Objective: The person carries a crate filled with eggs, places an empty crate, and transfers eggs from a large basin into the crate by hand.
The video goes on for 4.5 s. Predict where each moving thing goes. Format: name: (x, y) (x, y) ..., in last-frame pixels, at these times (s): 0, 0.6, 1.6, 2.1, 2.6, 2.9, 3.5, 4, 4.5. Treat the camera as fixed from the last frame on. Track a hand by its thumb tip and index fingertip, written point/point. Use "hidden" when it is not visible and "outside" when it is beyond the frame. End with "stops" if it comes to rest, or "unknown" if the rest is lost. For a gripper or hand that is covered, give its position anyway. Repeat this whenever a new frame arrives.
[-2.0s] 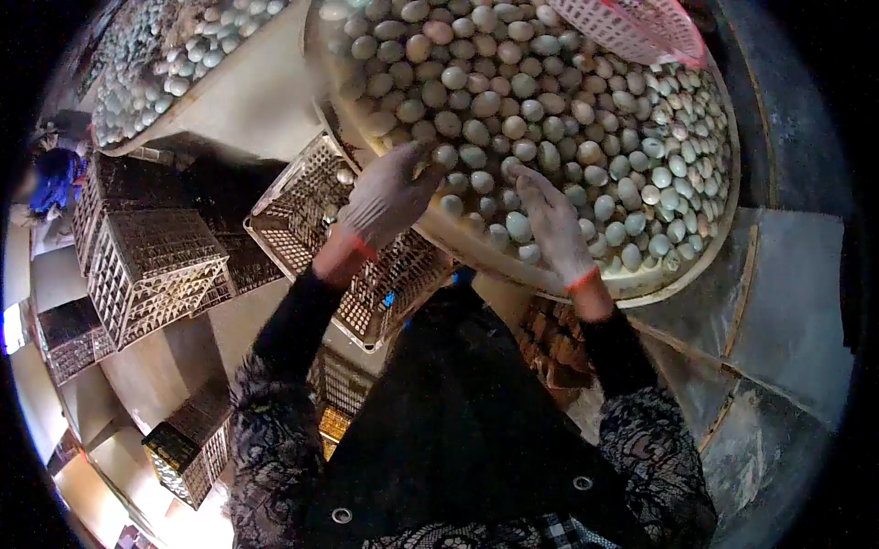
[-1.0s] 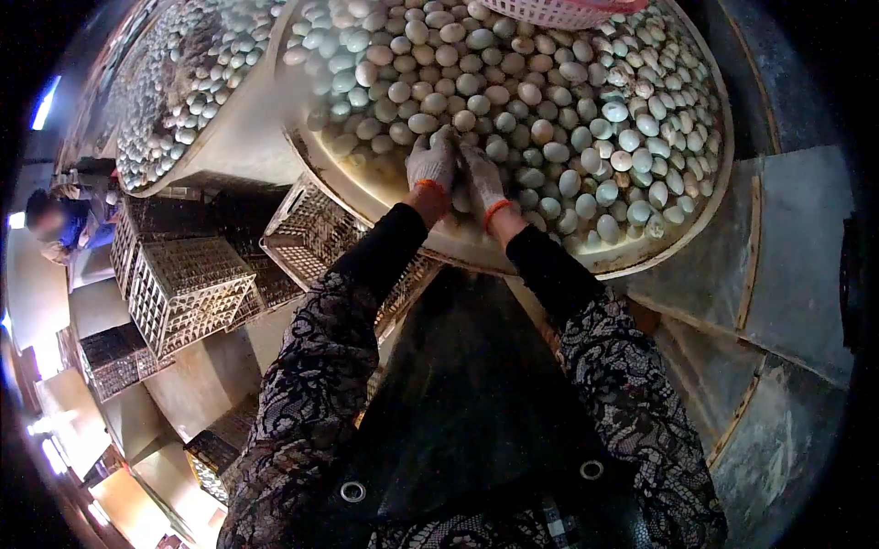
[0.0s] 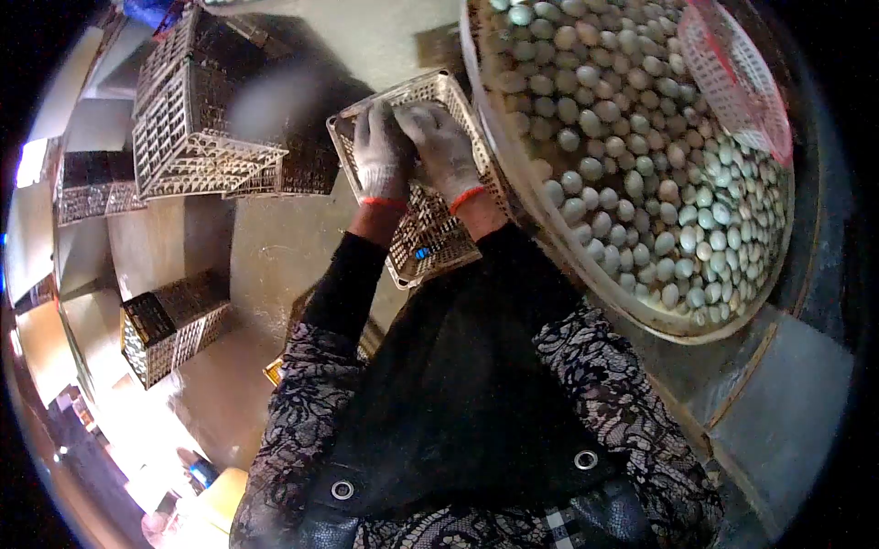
handful of pale duck eggs: (407, 135) (439, 189) hidden hidden hidden hidden hidden hidden hidden
handful of pale duck eggs: hidden hidden (615, 198) (611, 167) (624, 164) (638, 163) (517, 44) (393, 137) (409, 142)
left hand: (404, 113)/(388, 101) (438, 180)/(430, 177) (588, 156)/(593, 144) (623, 151)/(600, 142) (639, 144)/(621, 143) (657, 152)/(639, 138) outside/(501, 6) (368, 120)/(383, 126) (396, 135)/(389, 137)
right hand: (396, 137)/(401, 110) (448, 200)/(446, 184) (659, 214)/(663, 201) (623, 185)/(622, 166) (626, 168)/(627, 152) (639, 166)/(641, 148) (538, 41)/(529, 21) (396, 124)/(401, 123) (406, 133)/(415, 130)

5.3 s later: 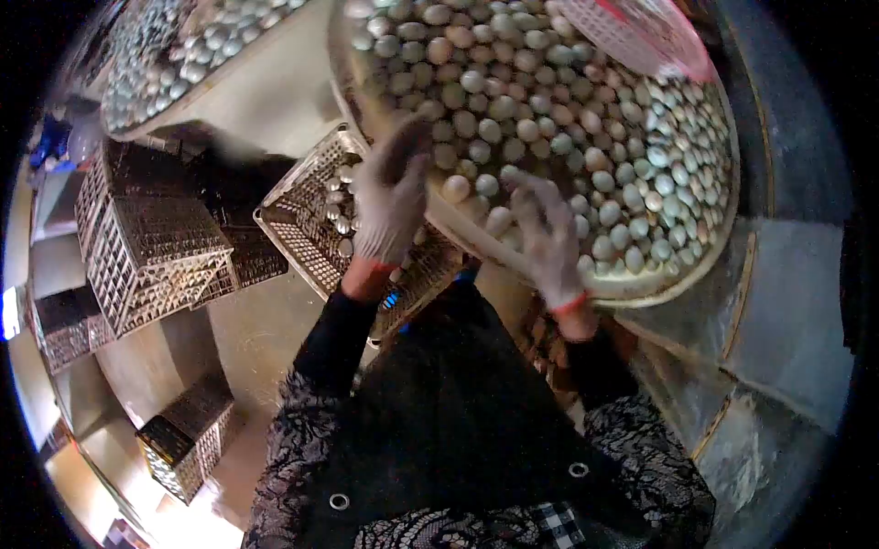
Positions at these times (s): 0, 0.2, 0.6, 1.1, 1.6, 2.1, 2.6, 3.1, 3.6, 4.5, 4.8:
handful of pale duck eggs: hidden (519, 192) (512, 172) (522, 161) (450, 111) (310, 205) (317, 204) hidden hidden hidden hidden
handful of pale duck eggs: hidden hidden hidden hidden hidden hidden hidden hidden (529, 194) (524, 160) (529, 157)
left hand: (423, 149)/(418, 127) (497, 149)/(483, 145) (514, 148)/(496, 131) (522, 132)/(519, 131) (428, 81)/(419, 73) (286, 202)/(286, 200) (300, 207)/(300, 208) (302, 216)/(294, 212) (504, 162)/(500, 145) (511, 132)/(517, 134) (512, 128)/(519, 129)
right hand: (517, 201)/(510, 181) (558, 202)/(562, 183) (525, 170)/(524, 151) (543, 148)/(530, 145) (469, 108)/(456, 98) (305, 204)/(306, 193) (311, 210)/(310, 193) (335, 228)/(333, 217) (559, 213)/(558, 188) (539, 157)/(523, 143) (545, 158)/(530, 147)

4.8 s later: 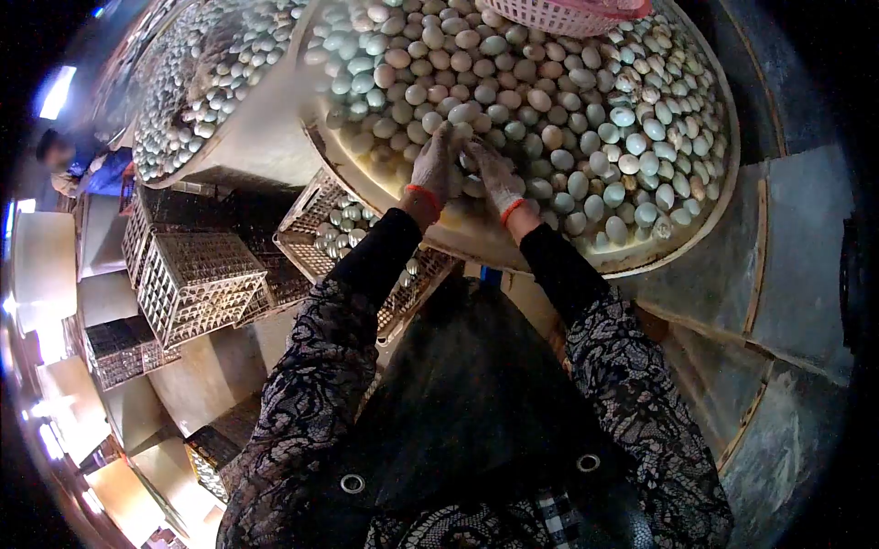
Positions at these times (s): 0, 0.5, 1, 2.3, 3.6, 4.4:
handful of pale duck eggs: (461, 148) (457, 139) (459, 132) (376, 216) hidden hidden
left hand: (437, 127)/(455, 126) (439, 124)/(455, 123) (463, 149)/(447, 115) (368, 211)/(365, 211) (452, 152)/(438, 137) (446, 132)/(450, 137)
right hand: (470, 144)/(466, 140) (459, 135)/(463, 125) (454, 149)/(463, 120) (386, 219)/(385, 204) (496, 178)/(495, 152) (468, 148)/(468, 134)

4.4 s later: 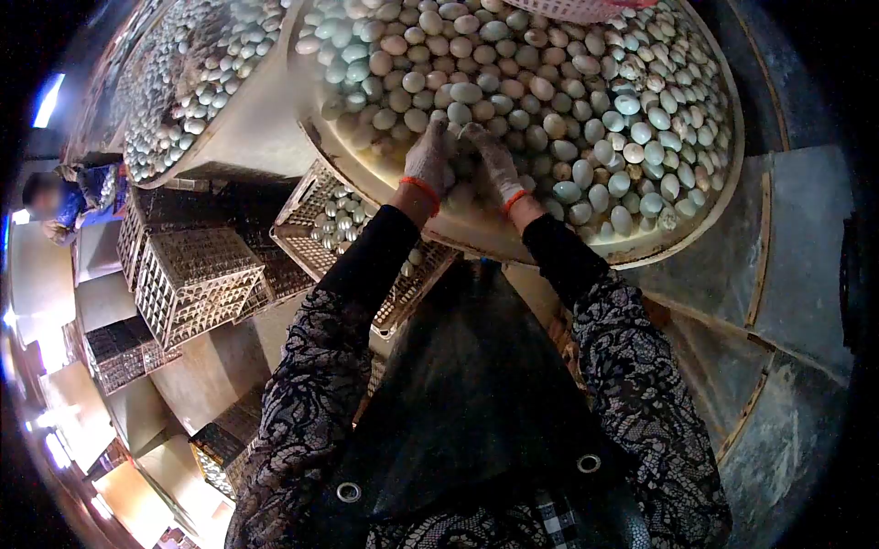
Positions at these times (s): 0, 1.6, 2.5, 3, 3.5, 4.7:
handful of pale duck eggs: (460, 148) (399, 263) hidden hidden hidden hidden
handful of pale duck eggs: hidden hidden hidden (482, 197) (475, 180) (273, 235)
left hand: (449, 121)/(452, 126) (368, 259)/(390, 255) (390, 264)/(376, 255) (466, 180)/(471, 171) (468, 159)/(469, 174) (277, 234)/(265, 221)
right hand: (469, 137)/(469, 122) (387, 248)/(391, 247) (360, 292)/(357, 282) (516, 196)/(510, 183) (478, 169)/(476, 163) (271, 227)/(280, 215)

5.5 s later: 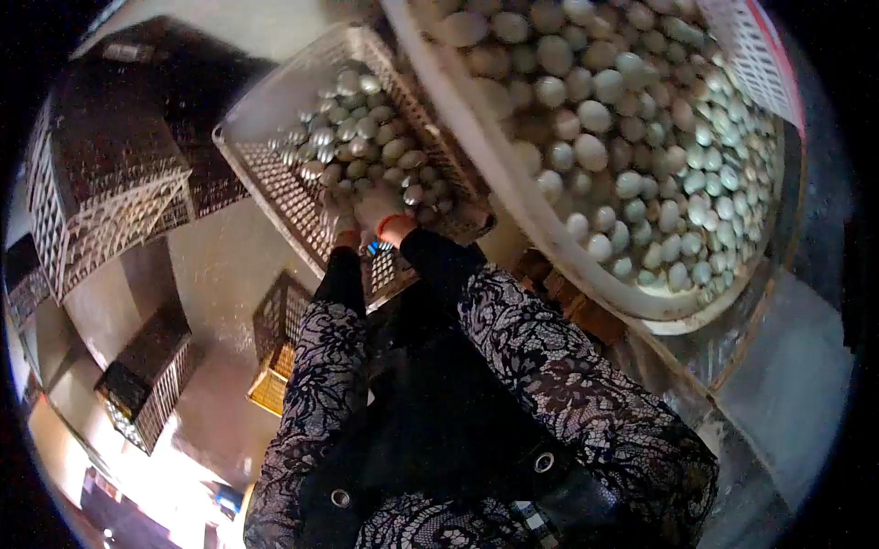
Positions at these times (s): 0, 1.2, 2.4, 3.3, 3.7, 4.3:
handful of pale duck eggs: hidden (602, 135) (363, 217) hidden hidden hidden
handful of pale duck eggs: hidden hidden hidden (646, 230) (609, 179) (643, 180)
left hand: (334, 186)/(338, 178) (642, 138)/(616, 113) (343, 219)/(367, 211) (578, 172)/(569, 129) (591, 169)/(597, 134) (664, 168)/(632, 161)
right hand: (361, 199)/(360, 186) (597, 136)/(597, 106) (352, 227)/(362, 210) (646, 282)/(652, 255) (649, 194)/(619, 186) (633, 177)/(636, 151)

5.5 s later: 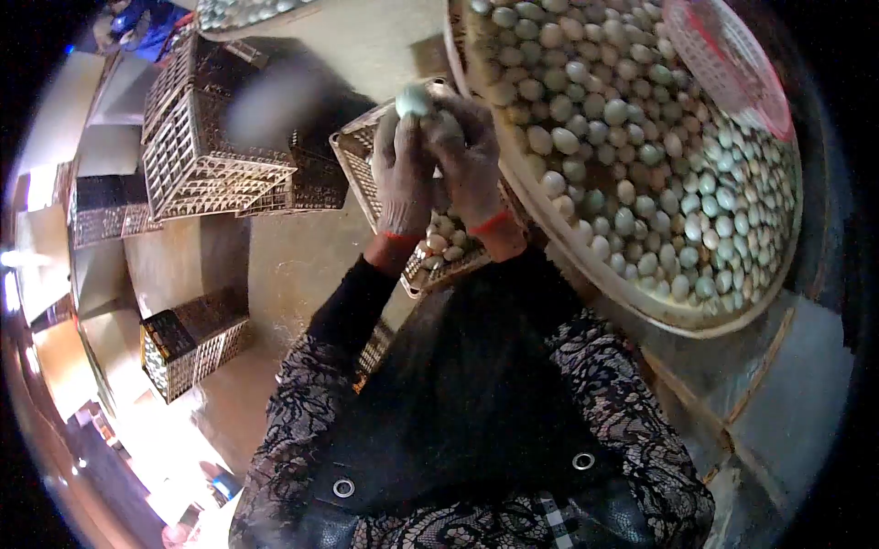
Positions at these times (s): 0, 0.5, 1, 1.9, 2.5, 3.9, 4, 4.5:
handful of pale duck eggs: hidden hidden hidden (583, 176) (587, 128) (616, 132) stops
left hand: (420, 125)/(413, 107) (402, 134)/(407, 133) (416, 126)/(415, 127) (569, 119)/(562, 110) (595, 111)/(563, 106) (625, 112)/(604, 106) (624, 111)/(602, 105) (619, 106)/(604, 102)
right hand: (437, 126)/(441, 110) (419, 133)/(420, 124) (403, 125)/(416, 114) (621, 198)/(630, 181) (589, 131)/(589, 121) (643, 139)/(620, 124) (634, 132)/(616, 119) (632, 126)/(625, 117)

